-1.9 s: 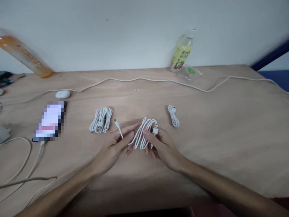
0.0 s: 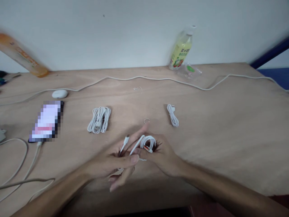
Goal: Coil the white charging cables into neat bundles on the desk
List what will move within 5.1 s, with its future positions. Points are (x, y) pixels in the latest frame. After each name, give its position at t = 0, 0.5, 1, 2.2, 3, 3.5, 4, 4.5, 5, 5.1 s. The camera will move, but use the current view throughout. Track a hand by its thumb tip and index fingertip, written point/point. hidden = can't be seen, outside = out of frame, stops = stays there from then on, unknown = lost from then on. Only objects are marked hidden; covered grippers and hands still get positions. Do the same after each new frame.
white USB charging cable: (143, 145) (144, 146) (137, 133) (133, 128) (132, 126) (131, 125) (133, 126) (134, 125) (135, 127) (135, 128)
left hand: (140, 154)/(151, 133) (143, 155)/(144, 163) (131, 127)/(142, 134) (139, 134)/(139, 114) (138, 132)/(140, 117) (134, 128)/(136, 114) (137, 131)/(139, 115) (132, 126)/(140, 118) (133, 130)/(140, 116) (133, 131)/(138, 113)
right hand: (130, 154)/(130, 154) (134, 146)/(127, 138) (140, 129)/(135, 133) (141, 130)/(138, 123) (143, 131)/(143, 134) (144, 125)/(148, 129) (143, 126)/(147, 120) (142, 126)/(145, 130) (139, 131)/(144, 136) (138, 133)/(143, 137)

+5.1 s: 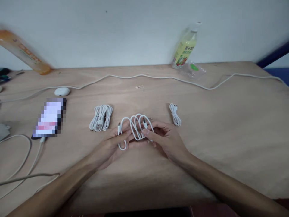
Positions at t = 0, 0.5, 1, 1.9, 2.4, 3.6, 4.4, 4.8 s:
left hand: (134, 130)/(139, 112) (131, 124)/(136, 110) (138, 128)/(142, 116) (133, 125)/(134, 111) (135, 128)/(136, 112) (134, 128)/(133, 109) (131, 127)/(134, 108) (129, 129)/(134, 109)
right hand: (140, 132)/(144, 136) (139, 133)/(141, 138) (144, 126)/(147, 135) (150, 120)/(155, 129) (147, 122)/(148, 123) (151, 117)/(155, 125) (154, 114)/(151, 115) (156, 113)/(152, 114)

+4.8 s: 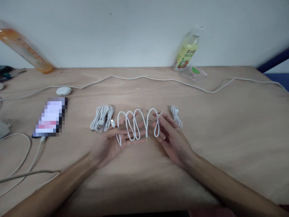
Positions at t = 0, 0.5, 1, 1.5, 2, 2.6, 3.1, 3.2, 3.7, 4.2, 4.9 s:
white USB charging cable: (137, 125) (137, 125) (137, 125) (137, 126) (135, 125) (133, 124) (131, 123) (132, 124) (136, 126) (135, 128) (131, 124)
left hand: (130, 131)/(135, 110) (130, 131)/(135, 110) (130, 136)/(133, 110) (131, 134)/(134, 109) (131, 131)/(133, 108) (132, 131)/(129, 105) (131, 130)/(125, 105) (132, 129)/(126, 105) (140, 135)/(133, 110) (144, 141)/(136, 111) (139, 137)/(131, 107)
right hand: (158, 115)/(153, 116) (160, 115)/(154, 116) (160, 115)/(154, 117) (154, 119)/(151, 121) (146, 125)/(144, 124) (145, 131)/(146, 115) (145, 133)/(148, 110) (148, 128)/(151, 110) (154, 118)/(150, 120) (149, 124)/(147, 116) (147, 127)/(140, 119)

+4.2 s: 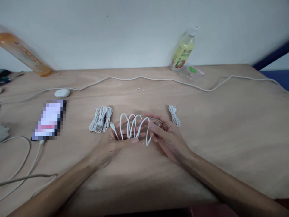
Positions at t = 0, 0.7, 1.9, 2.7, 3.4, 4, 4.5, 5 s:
left hand: (142, 140)/(134, 111) (137, 136)/(130, 107) (132, 127)/(136, 112) (127, 128)/(136, 112) (125, 126)/(135, 112) (125, 124)/(135, 112) (124, 125)/(135, 112) (129, 123)/(141, 115)
right hand: (147, 123)/(145, 116) (145, 127)/(139, 118) (147, 122)/(144, 128) (148, 122)/(146, 127) (148, 120)/(147, 129) (150, 119)/(148, 131) (151, 118)/(147, 128) (141, 129)/(142, 137)

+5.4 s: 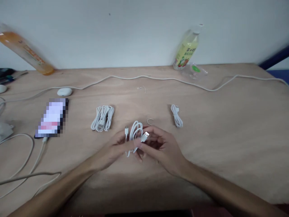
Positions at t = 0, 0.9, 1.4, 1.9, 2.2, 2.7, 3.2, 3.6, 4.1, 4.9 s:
white USB charging cable: (135, 136) (140, 153) (143, 141) (151, 141) (148, 140) (148, 142) (145, 140) (148, 142) (150, 142) (151, 141)
left hand: (144, 142)/(150, 136) (146, 169)/(150, 154) (154, 146)/(152, 147) (154, 142)/(147, 146) (149, 139)/(148, 150) (149, 143)/(148, 147) (148, 141)/(147, 150) (148, 143)/(149, 149) (150, 142)/(146, 149) (152, 141)/(146, 143)
right hand: (135, 144)/(137, 139) (135, 159)/(132, 147) (148, 130)/(150, 143) (151, 126)/(163, 143) (150, 136)/(149, 142) (151, 128)/(153, 144) (148, 135)/(149, 140) (150, 133)/(152, 143) (152, 131)/(153, 144) (147, 126)/(157, 148)

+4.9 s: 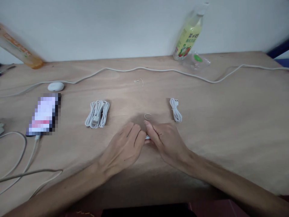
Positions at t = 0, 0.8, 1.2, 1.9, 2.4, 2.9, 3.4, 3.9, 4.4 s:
white USB charging cable: (147, 137) (145, 138) (146, 137) (148, 137) (148, 137) (147, 135) (134, 116) (137, 119) (140, 123)
white twist tie: (147, 116) (147, 116) (147, 116) (147, 116) (147, 116) (147, 116) (146, 116) (138, 129) (134, 125)
left hand: (148, 138)/(143, 139) (145, 139)/(143, 147) (143, 137)/(145, 137) (142, 135)/(142, 135) (140, 136)/(140, 138) (143, 136)/(140, 140) (132, 122)/(131, 135) (133, 126)/(134, 135) (137, 130)/(136, 137)
right hand: (143, 122)/(154, 144) (143, 129)/(150, 140) (145, 125)/(149, 141) (143, 123)/(154, 140) (143, 125)/(155, 142) (147, 117)/(149, 137) (148, 117)/(147, 120) (146, 128)/(143, 132) (143, 128)/(139, 132)

